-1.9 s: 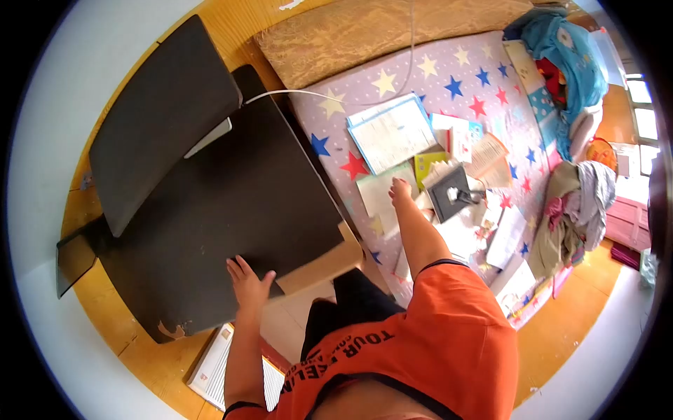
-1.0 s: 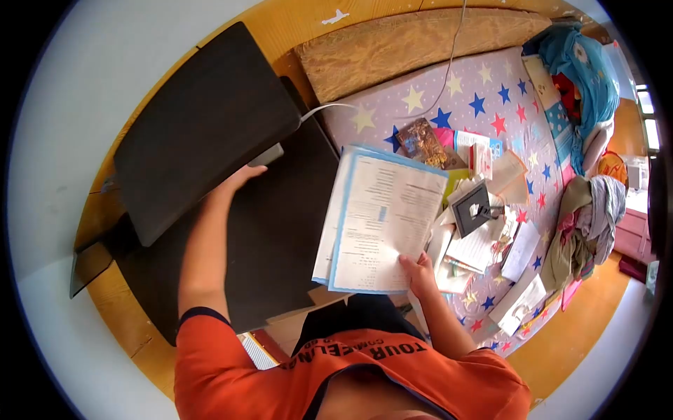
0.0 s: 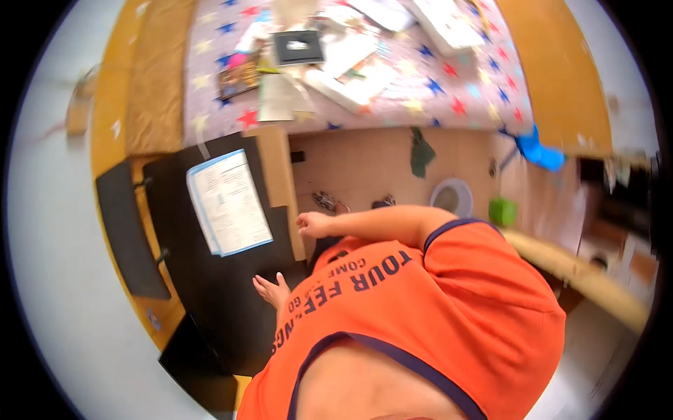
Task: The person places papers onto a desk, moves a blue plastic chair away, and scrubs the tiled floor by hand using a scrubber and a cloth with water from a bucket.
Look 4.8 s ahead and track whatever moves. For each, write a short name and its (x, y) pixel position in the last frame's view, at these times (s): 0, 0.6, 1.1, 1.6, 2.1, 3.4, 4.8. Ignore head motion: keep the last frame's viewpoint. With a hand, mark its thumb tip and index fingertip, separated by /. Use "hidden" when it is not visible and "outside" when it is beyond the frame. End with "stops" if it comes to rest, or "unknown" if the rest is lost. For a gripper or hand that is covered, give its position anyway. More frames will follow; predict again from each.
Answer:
blue plastic chair: (536, 151) (536, 151) (536, 151) (536, 151) (536, 151) (573, 186) (567, 250)
yellow wooden door: (573, 275) (573, 275) (582, 272) (573, 280) (560, 291) (602, 264) (602, 264)
left hand: (278, 274)/(255, 276) (409, 197)/(404, 184) (444, 151)/(438, 145) (531, 115)/(526, 114) (537, 136)/(533, 135) (563, 148)/(559, 147) (595, 190)/(592, 188)
right hand: (299, 234)/(298, 224) (469, 262)/(469, 260) (562, 264)/(555, 273) (548, 283)/(543, 291) (537, 261)/(533, 258) (593, 202)/(589, 202) (576, 256)/(575, 256)

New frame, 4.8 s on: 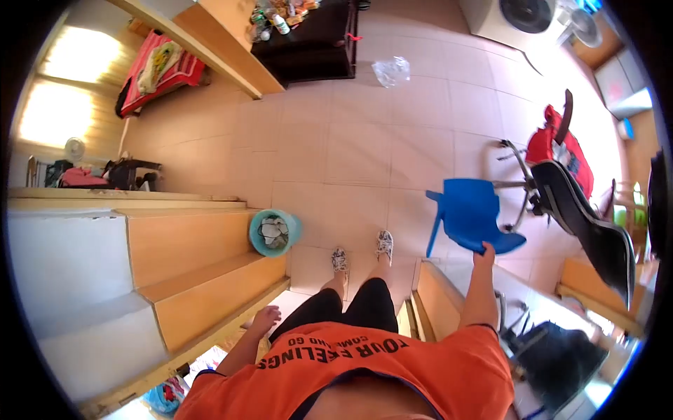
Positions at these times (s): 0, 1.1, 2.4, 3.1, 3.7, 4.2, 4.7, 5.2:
blue plastic chair: (473, 215) (445, 218) stops
yellow wooden door: (419, 315) (419, 315) (419, 315) (486, 411) (478, 375) (475, 321) stops
left hand: (277, 310)/(278, 308) (274, 370)/(275, 365) outside outside outside (347, 397)/(354, 393) (347, 375)/(354, 372) (343, 360)/(357, 356)
right hand: (484, 241)/(485, 237) (373, 277)/(373, 274) (249, 405)/(248, 401) outside outside (282, 410)/(282, 408) (294, 393)/(293, 392) (293, 378)/(292, 379)

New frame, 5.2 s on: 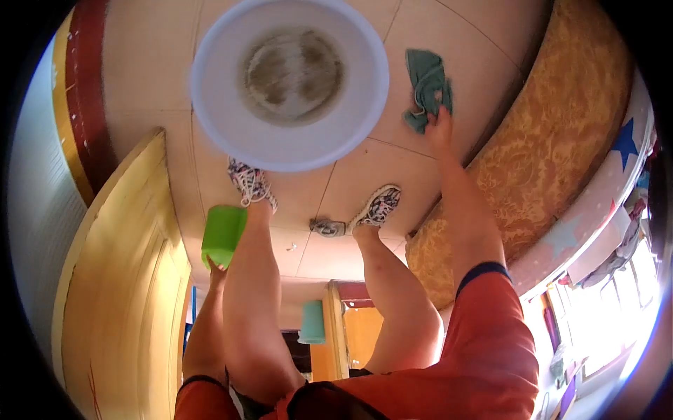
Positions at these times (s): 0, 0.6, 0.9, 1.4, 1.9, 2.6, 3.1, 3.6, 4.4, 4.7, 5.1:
yellow wooden door: (121, 283) (121, 283) (121, 283) (121, 283) (131, 395) outside (259, 418) (254, 402) (198, 369) stops
small green plastic stool: (224, 235) (270, 242) (314, 265) (383, 301) (383, 301) (383, 301) (383, 301) (383, 301) (366, 286) (385, 272) (340, 288)
dark green cloth: (428, 89) (461, 164) (437, 155) (418, 185) (476, 267) (482, 265) (476, 257) (452, 257) (225, 315) (213, 326) (196, 334)
left hand: (236, 259)/(215, 245) (245, 222)/(232, 211) (248, 153)/(246, 149) (203, 268)/(190, 248) (119, 322)/(110, 309) (290, 343)/(283, 335) (345, 370)/(339, 355) (342, 382)/(331, 372) (223, 324)/(205, 312) (201, 347)/(191, 337) (197, 352)/(186, 342)
right hand: (429, 113)/(436, 105) (462, 169)/(463, 161) (455, 165)/(457, 151) (428, 205)/(432, 186) (497, 291)/(499, 278) (491, 278)/(489, 273) (491, 274)/(486, 265) (469, 279)/(471, 260) (361, 291)/(358, 281) (369, 286)/(368, 278) (340, 301)/(331, 290)

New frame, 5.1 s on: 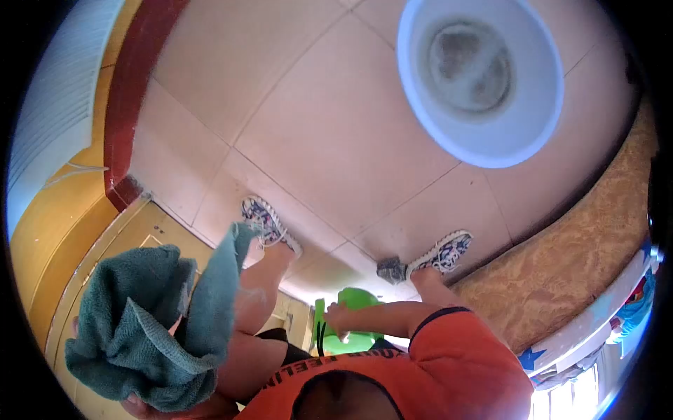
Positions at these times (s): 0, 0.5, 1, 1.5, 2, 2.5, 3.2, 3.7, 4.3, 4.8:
small green plastic stool: (349, 320) (339, 285) (338, 277) stops
dark green cloth: (156, 320) (144, 384) outside outside (136, 345) (115, 316) (129, 319) (132, 322) (123, 318) (125, 323)
gray scrubbing pad: (391, 270) (391, 270) (371, 275) (505, 203) (465, 76) (471, 75) (200, 146) (191, 130) (183, 137) (201, 37)
left hand: (144, 356)/(124, 320) outside/(113, 387) outside/(108, 410) unknown
right hand: (343, 336)/(334, 319) (333, 306)/(325, 287) (372, 273)/(372, 262) (512, 240)/(545, 184) (470, 85)/(475, 63) (469, 71)/(475, 52) (215, 159)/(205, 148) (204, 137)/(196, 125) (194, 140)/(186, 131) (206, 44)/(206, 33)

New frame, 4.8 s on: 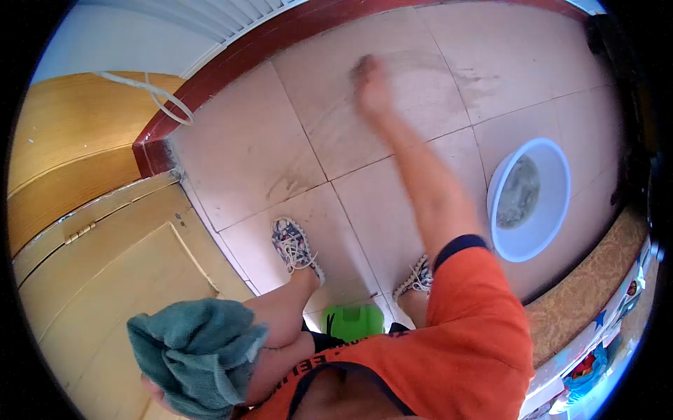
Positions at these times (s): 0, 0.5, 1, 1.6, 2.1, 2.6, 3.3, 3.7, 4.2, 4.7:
dark green cloth: (196, 355) (183, 335) (207, 353) (211, 359) (218, 365) (225, 368) (178, 332) (162, 313) (163, 347) (148, 347)
gray scrubbing pad: (363, 67) (440, 49) (385, 64) (412, 122) (355, 164) (296, 184) (262, 143) (380, 46) (292, 88) (230, 207)
left hand: (140, 361)/(149, 329) (150, 346)/(169, 308) (148, 365)/(165, 327) (152, 364)/(164, 332) (172, 357)/(181, 322) (175, 375)/(175, 341) (282, 305)/(285, 266) (322, 286)/(328, 249) (263, 319)/(269, 275) (235, 320)/(240, 273)
right hand: (364, 77)/(363, 65) (428, 51)/(434, 39) (391, 74)/(389, 58) (417, 133)/(415, 118) (364, 179)/(359, 162) (308, 191)/(298, 177) (276, 149)/(264, 140) (380, 56)/(382, 43) (299, 104)/(292, 91) (232, 211)/(229, 202)

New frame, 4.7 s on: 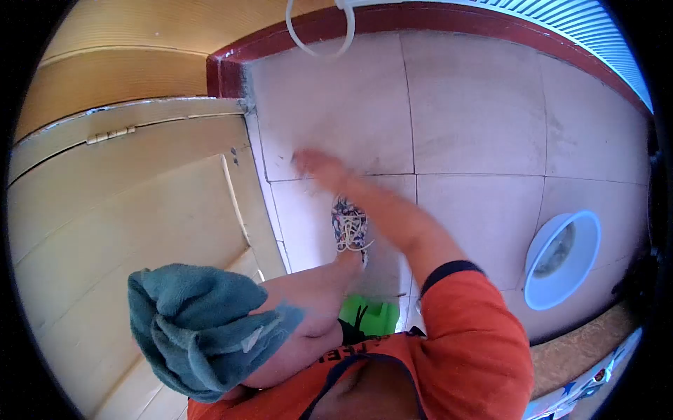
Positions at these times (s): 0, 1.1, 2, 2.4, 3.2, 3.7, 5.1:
dark green cloth: (204, 329) (205, 346) (187, 336) (185, 337) (192, 345) (180, 336) (500, 294)
gray scrubbing pad: (300, 162) (336, 167) (481, 100) (406, 101) (399, 72) (360, 134) (269, 166)
left hand: (363, 311)/(383, 256) (368, 329)/(368, 287) (327, 334)/(326, 299) (327, 318)/(328, 287) (310, 304)/(316, 276) (226, 295)/(241, 268) (277, 176)/(260, 162)
right hand: (302, 166)/(299, 156) (348, 174)/(336, 165) (472, 110)/(476, 95) (416, 116)/(408, 95) (409, 86)/(403, 64) (369, 153)/(361, 130) (507, 308)/(522, 275)

